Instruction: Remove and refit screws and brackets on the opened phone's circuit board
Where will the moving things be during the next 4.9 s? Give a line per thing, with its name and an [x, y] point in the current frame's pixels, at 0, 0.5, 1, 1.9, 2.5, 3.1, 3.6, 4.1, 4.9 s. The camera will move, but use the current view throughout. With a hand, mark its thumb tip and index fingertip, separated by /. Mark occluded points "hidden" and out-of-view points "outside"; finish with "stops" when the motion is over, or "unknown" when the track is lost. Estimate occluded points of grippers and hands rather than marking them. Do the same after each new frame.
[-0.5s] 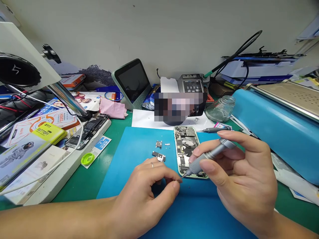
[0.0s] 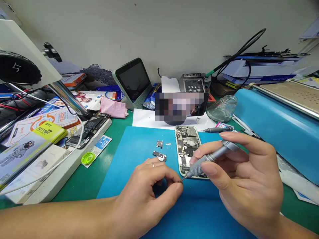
left hand: [179, 180]/[179, 192] [179, 180]/[179, 190] [180, 181]/[179, 189] [180, 181]/[181, 186] [179, 178]/[182, 187] stops

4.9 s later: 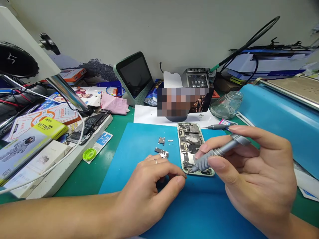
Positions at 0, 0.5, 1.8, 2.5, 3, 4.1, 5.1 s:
silver precision screwdriver: [216, 153] [215, 154] [208, 155] [221, 139] [221, 152] [217, 152] [215, 154]
left hand: [183, 175]/[187, 185] [183, 175]/[185, 188] [177, 171]/[184, 163] [181, 201]/[197, 178] [190, 206]/[193, 179] [191, 196]/[192, 182] [183, 199]/[191, 187]
right hand: [207, 154]/[234, 131] [206, 155]/[231, 132] [200, 156]/[220, 133] [211, 141]/[230, 119] [211, 157]/[220, 142] [208, 153]/[212, 143] [207, 159]/[214, 140]

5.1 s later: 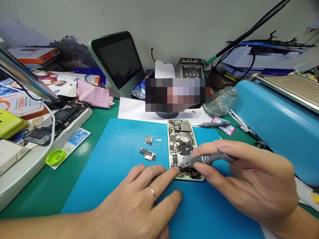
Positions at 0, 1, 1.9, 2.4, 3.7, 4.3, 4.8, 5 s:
silver precision screwdriver: [208, 159] [206, 159] [206, 158] [201, 160] [201, 157] [200, 158] [200, 160] [199, 156]
right hand: [198, 162]/[209, 143] [195, 161]/[197, 146] [196, 164]/[206, 145] [205, 165]/[204, 145] [206, 160]/[200, 141] [211, 157]/[197, 143] [215, 154]/[203, 141] [211, 154]/[202, 137]

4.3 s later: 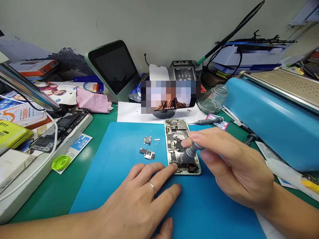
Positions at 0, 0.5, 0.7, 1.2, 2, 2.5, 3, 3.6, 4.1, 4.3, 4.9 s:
silver precision screwdriver: [191, 151] [191, 153] [190, 150] [191, 152] [191, 151] [190, 153] [189, 152] [192, 152] [197, 156] [197, 156] [226, 127]
left hand: [165, 205]/[180, 188] [163, 203]/[179, 188] [166, 205]/[179, 187] [169, 210]/[178, 188] [169, 206]/[179, 188] [163, 205]/[180, 188] [162, 207]/[179, 189] [164, 206]/[179, 188] [170, 207]/[179, 188] [171, 208]/[179, 188] [167, 209]/[180, 189]
right hand: [202, 151]/[186, 138] [205, 148]/[188, 136] [202, 148]/[188, 133] [202, 150]/[188, 136] [200, 150]/[187, 136] [199, 153]/[190, 136] [192, 157]/[188, 133] [189, 160]/[192, 130] [185, 165]/[187, 157] [185, 166]/[187, 160] [206, 134]/[210, 127]

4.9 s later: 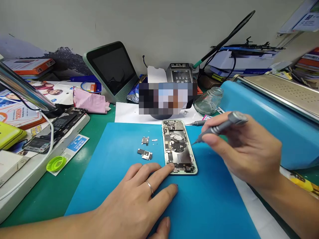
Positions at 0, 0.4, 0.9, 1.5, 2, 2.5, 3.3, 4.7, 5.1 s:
silver precision screwdriver: [220, 127] [208, 124] [206, 128] stops
black precision screwdriver: [241, 139] [241, 139] [241, 139] [254, 158] outside hidden hidden hidden hidden
left hand: [164, 208]/[177, 188] [164, 206]/[178, 190] [159, 205]/[176, 190] [163, 210]/[178, 191] [161, 210]/[181, 194] [164, 213]/[179, 194] [162, 211]/[183, 193] [163, 213]/[180, 197] [165, 216]/[179, 197]
right hand: [202, 135]/[205, 127] [212, 127]/[200, 128] [238, 108]/[225, 108] [237, 148]/[229, 149] [275, 170]/[274, 169] [239, 205]/[308, 180] unknown

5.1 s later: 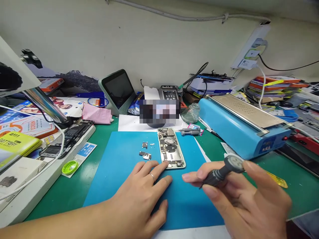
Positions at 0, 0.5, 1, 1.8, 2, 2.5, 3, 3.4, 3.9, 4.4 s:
black precision screwdriver: [220, 173] [181, 139] [179, 143] [177, 149] [177, 149] [176, 149] [176, 149] [177, 148] stops
left hand: [163, 198]/[173, 184] [169, 190]/[169, 177] [168, 188]/[169, 177] [166, 190]/[170, 177] [164, 192]/[170, 177] [167, 190]/[169, 178] [170, 193]/[168, 178] [172, 189]/[169, 176] stops
right hand: [209, 185]/[233, 161] [177, 147]/[186, 130] [177, 150]/[177, 132] [178, 157]/[175, 138] [180, 156]/[178, 138] [180, 157]/[177, 138] [179, 156]/[177, 140] [180, 155]/[177, 140] [180, 153]/[179, 135] [179, 154]/[175, 132]

